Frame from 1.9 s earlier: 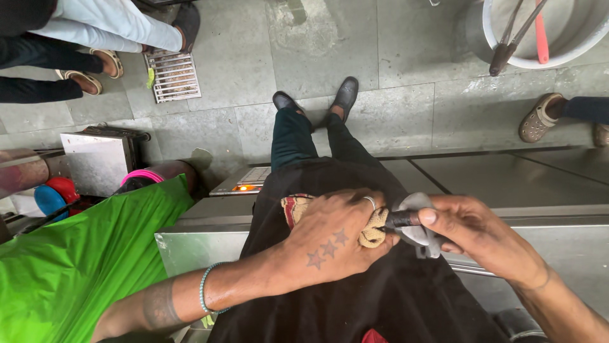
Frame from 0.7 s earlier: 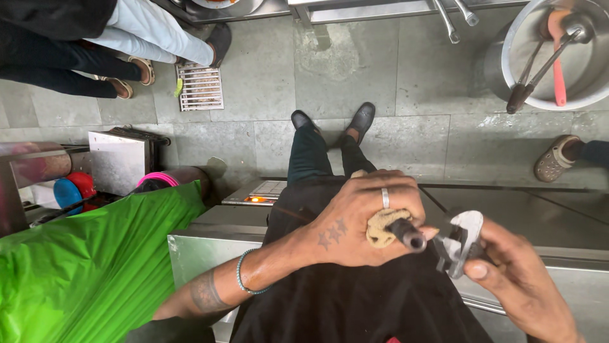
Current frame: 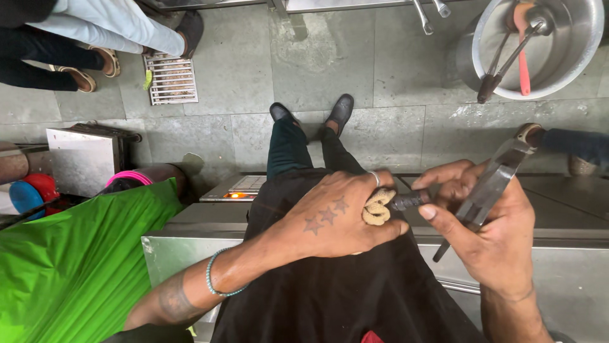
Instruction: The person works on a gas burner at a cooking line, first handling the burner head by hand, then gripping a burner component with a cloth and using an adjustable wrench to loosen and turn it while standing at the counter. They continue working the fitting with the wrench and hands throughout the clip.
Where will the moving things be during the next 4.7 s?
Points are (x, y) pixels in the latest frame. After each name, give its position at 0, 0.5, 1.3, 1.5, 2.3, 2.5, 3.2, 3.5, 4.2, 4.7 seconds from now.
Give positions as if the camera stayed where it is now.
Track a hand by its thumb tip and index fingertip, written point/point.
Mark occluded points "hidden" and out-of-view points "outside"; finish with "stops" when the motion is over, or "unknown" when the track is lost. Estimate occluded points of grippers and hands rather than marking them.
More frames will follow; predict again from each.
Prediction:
adjustable steel wrench: (485, 193) (457, 227) (439, 230) (442, 228) (456, 214) (458, 215) (494, 179) (481, 182) (473, 186) (498, 182)
dark metal burner tube: (409, 200) (467, 175) (449, 183) (450, 180) (463, 167) (462, 167) (415, 155) (412, 156) (434, 169) (434, 197)
beige cloth with red stripes: (378, 207) (378, 214) (400, 220) (399, 218) (403, 204) (400, 207) (339, 177) (335, 175) (352, 197) (345, 230)
left hand: (404, 231)/(389, 198) (423, 229)/(421, 173) (452, 219)/(443, 190) (448, 218)/(443, 186) (453, 211)/(438, 178) (451, 211)/(437, 176) (380, 173)/(370, 151) (381, 172)/(370, 150) (406, 199)/(398, 166) (395, 224)/(396, 201)
right hand: (423, 207)/(462, 189) (484, 167)/(471, 164) (460, 171)/(444, 166) (466, 169)/(449, 166) (481, 158)/(466, 153) (480, 157)/(462, 151) (473, 161)/(503, 150) (471, 162)/(491, 149) (473, 167)/(486, 150) (473, 188)/(501, 163)

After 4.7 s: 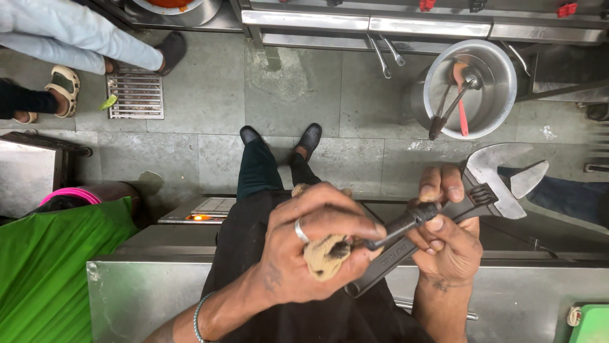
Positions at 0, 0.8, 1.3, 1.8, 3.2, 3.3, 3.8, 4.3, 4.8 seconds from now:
adjustable steel wrench: (452, 215) (470, 214) (460, 194) (476, 194) (466, 184) (462, 181) (449, 181) (438, 183) (434, 182)
dark metal burner tube: (402, 227) (410, 235) (414, 220) (424, 216) (425, 208) (424, 207) (422, 199) (417, 198) (415, 198)
beige cloth with red stripes: (326, 256) (326, 271) (345, 264) (353, 265) (368, 257) (372, 254) (379, 242) (379, 240) (380, 237)
left hand: (371, 251)/(373, 230) (370, 263)/(374, 243) (397, 265)/(389, 232) (400, 261)/(402, 238) (425, 262)/(411, 232) (430, 258)/(414, 227) (428, 238)/(415, 211) (429, 239)/(416, 209) (427, 237)/(413, 206)
right hand: (433, 220)/(454, 199) (445, 224)/(472, 212) (441, 198)/(456, 187) (452, 196)/(471, 187) (441, 186)/(452, 172) (434, 187)/(443, 172) (441, 186)/(426, 173) (437, 183)/(417, 176) (420, 193)/(419, 172)

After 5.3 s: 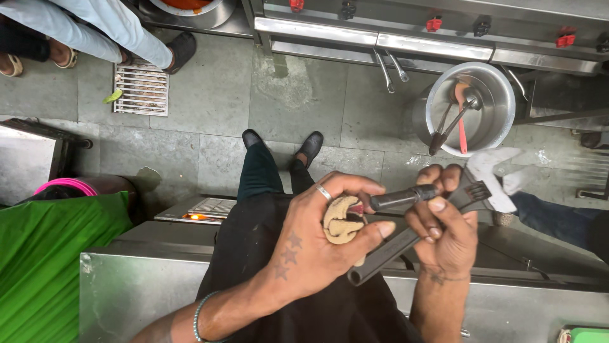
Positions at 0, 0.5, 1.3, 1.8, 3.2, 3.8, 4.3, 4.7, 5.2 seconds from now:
adjustable steel wrench: (442, 212) (490, 250) (486, 267) (484, 261) (453, 219) (435, 219) (432, 220) (435, 225) (417, 247)
dark metal burner tube: (404, 197) (406, 219) (407, 230) (407, 225) (413, 211) (390, 212) (390, 208) (390, 214) (375, 199)
beige cloth with red stripes: (343, 220) (353, 217) (365, 226) (368, 222) (354, 224) (345, 242) (365, 237) (365, 231) (355, 213)
left hand: (388, 229)/(380, 195) (390, 223)/(389, 194) (399, 231)/(404, 207) (399, 228)/(406, 203) (389, 236)/(383, 207) (353, 199)/(359, 210) (382, 246)/(381, 232) (400, 244)/(379, 238) (376, 215)/(361, 214)
right hand: (436, 203)/(449, 184) (418, 244)/(471, 220) (411, 254)/(463, 245) (409, 247)/(460, 238) (450, 213)/(461, 194) (414, 206)/(427, 190) (404, 208)/(418, 196) (404, 216)/(421, 200) (406, 238)/(388, 220)

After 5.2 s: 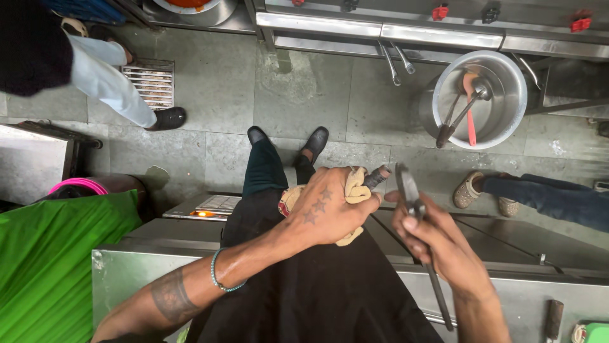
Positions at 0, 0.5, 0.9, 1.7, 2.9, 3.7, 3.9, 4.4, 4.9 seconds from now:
adjustable steel wrench: (420, 229) (417, 243) (416, 245) (416, 249) (410, 249) (408, 246) (407, 245) (412, 247) (425, 238)
dark metal burner tube: (375, 178) (374, 179) (376, 185) (366, 206) (368, 227) (370, 224) (372, 221) (384, 220) (386, 221)
beige cloth with red stripes: (354, 193) (354, 190) (355, 193) (347, 205) (348, 220) (349, 219) (348, 219) (357, 226) (359, 216)
left hand: (375, 195)/(361, 194) (370, 188)/(356, 186) (372, 193)/(360, 193) (370, 204)/(374, 192) (363, 223)/(378, 208) (362, 224)/(378, 205) (367, 227)/(373, 207) (391, 247)/(388, 234) (383, 222)/(376, 216)
right hand: (408, 219)/(390, 203) (411, 236)/(397, 226) (413, 245)/(393, 217) (395, 261)/(413, 207) (401, 257)/(402, 232) (397, 250)/(401, 237) (400, 250)/(399, 238) (428, 255)/(409, 224) (417, 241)/(408, 199)

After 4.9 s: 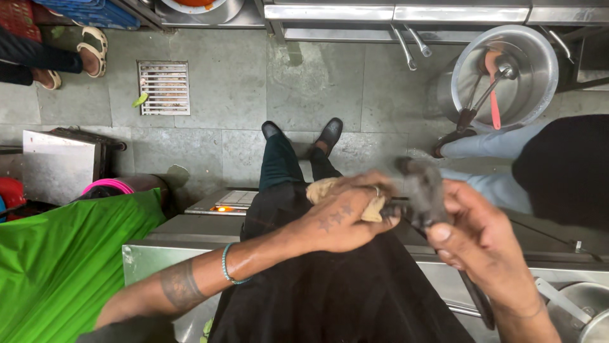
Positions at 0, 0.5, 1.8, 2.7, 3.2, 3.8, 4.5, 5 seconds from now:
adjustable steel wrench: (440, 227) (426, 227) (413, 234) (414, 239) (413, 244) (414, 242) (411, 238) (408, 238)
dark metal burner tube: (399, 211) (372, 182) (367, 202) (370, 210) (371, 218) (373, 216) stops
beige cloth with red stripes: (371, 207) (353, 188) (348, 201) (351, 208) (349, 214) (352, 212) stops
left hand: (395, 212)/(389, 206) (381, 189)/(374, 187) (368, 203)/(362, 194) (368, 214)/(367, 198) (368, 221)/(369, 202) (367, 220)/(375, 198) (369, 220)/(375, 203) (371, 221)/(379, 199)
right hand: (431, 230)/(421, 188) (416, 242)/(412, 201) (415, 228)/(400, 211) (416, 229)/(406, 215) (415, 240)/(408, 217) (416, 239)/(410, 219) (414, 238)/(406, 218) (407, 240)/(401, 219)

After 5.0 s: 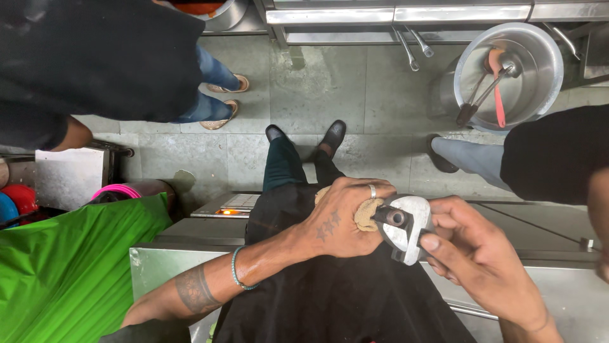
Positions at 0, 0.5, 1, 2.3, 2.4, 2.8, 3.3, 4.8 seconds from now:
adjustable steel wrench: (425, 241) (428, 243) (428, 243) (426, 252) (426, 254) (436, 251) stops
left hand: (385, 223)/(393, 200) (387, 223)/(392, 202) (388, 225)/(394, 202) (374, 224)/(388, 201) (374, 224)/(388, 201) (394, 228)/(382, 215) (380, 225)/(378, 209) (376, 224)/(381, 208)
right hand: (424, 243)/(416, 221) (424, 239)/(416, 217) (426, 238)/(421, 223) (420, 234)/(410, 242) (414, 235)/(410, 246) (429, 229)/(413, 235) (433, 243)/(412, 241) (427, 241)/(413, 247)

